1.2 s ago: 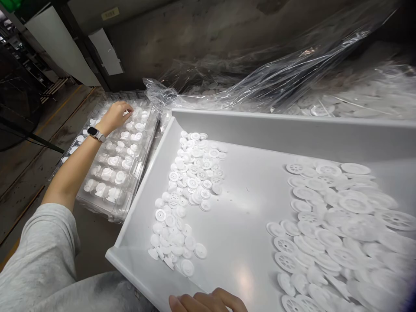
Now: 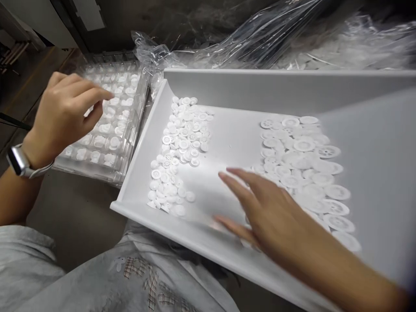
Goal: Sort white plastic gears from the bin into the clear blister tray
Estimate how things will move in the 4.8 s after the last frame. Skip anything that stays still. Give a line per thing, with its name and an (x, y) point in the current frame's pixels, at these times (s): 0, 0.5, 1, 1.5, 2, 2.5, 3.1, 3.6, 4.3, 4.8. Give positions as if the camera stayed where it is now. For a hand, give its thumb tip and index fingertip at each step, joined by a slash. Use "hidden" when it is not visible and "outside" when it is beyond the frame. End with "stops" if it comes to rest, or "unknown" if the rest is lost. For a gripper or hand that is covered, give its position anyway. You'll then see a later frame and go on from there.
handful of white plastic gears: hidden hidden hidden hidden hidden (171, 130) (174, 128) (191, 112) (244, 77) (245, 82)
left hand: (99, 102)/(109, 98) (79, 172)/(99, 163) (108, 180)/(120, 179) (123, 188)/(134, 187) (125, 187)/(136, 186) (131, 188)/(142, 187) (142, 190)/(152, 190) (148, 185)/(159, 187) (210, 140)/(224, 136) (206, 125)/(207, 114)
right hand: (217, 208)/(219, 174) (172, 153)/(173, 123) (169, 139)/(171, 122) (166, 140)/(169, 118) (165, 135)/(168, 121) (164, 131)/(167, 123) (164, 127)/(167, 120) (181, 104)/(181, 104) (268, 40)/(246, 65) (266, 52)/(246, 73)

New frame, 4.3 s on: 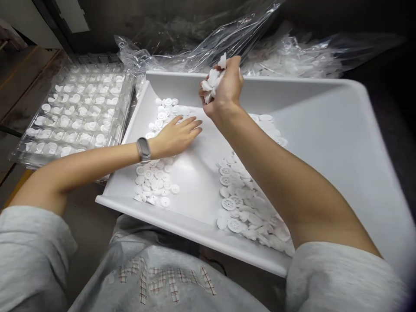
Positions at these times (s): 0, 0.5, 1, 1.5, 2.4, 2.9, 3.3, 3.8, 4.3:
handful of white plastic gears: (213, 81) (214, 85) (209, 89) (204, 91) (164, 123) (151, 186) (157, 184) (161, 182) (162, 181)
left hand: (188, 134)/(200, 131) (186, 124)/(187, 114) (195, 148)/(203, 139) (174, 165)/(171, 157) (131, 159)/(138, 152) (145, 167)/(148, 171) (149, 168)/(152, 167) (153, 166)/(162, 154) (151, 164)/(162, 148)
right hand: (228, 51)/(214, 71) (227, 61)/(214, 77) (221, 63)/(208, 80) (215, 65)/(204, 84) (158, 100)/(164, 114) (140, 183)/(136, 185) (145, 190)/(138, 175) (160, 176)/(144, 160) (177, 172)/(157, 137)

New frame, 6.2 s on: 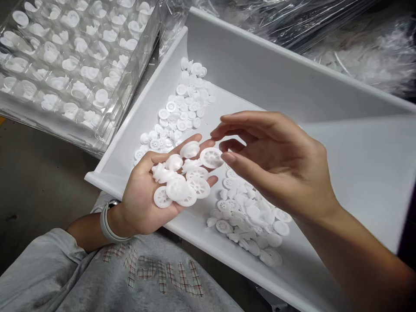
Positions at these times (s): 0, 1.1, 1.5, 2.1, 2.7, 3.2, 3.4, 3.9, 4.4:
handful of white plastic gears: (183, 174) (183, 180) (184, 178) (183, 173) (178, 169) (173, 165) stops
left hand: (174, 149)/(201, 132) (181, 153)/(214, 134) (180, 152)/(209, 134) (174, 150)/(200, 133) (168, 148)/(185, 126) (162, 145)/(178, 122) (160, 145)/(176, 124) stops
right hand: (217, 157)/(222, 122) (214, 165)/(209, 164) (221, 163)/(223, 152) (227, 168)/(231, 164) (199, 195)/(191, 175) (200, 188)/(195, 167) (199, 183)/(197, 161) (198, 183)/(199, 159) (198, 186)/(208, 153)

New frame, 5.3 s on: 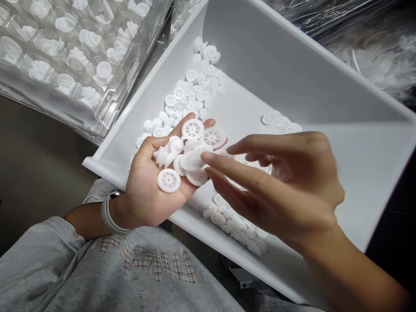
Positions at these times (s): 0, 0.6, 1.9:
single white plastic gear: (195, 159) (198, 180) (282, 145)
left hand: (177, 134)/(198, 110) (173, 132)/(196, 109) (167, 130)/(187, 107)
right hand: (213, 165)/(203, 156) (213, 187)/(194, 197) (274, 163)/(283, 160)

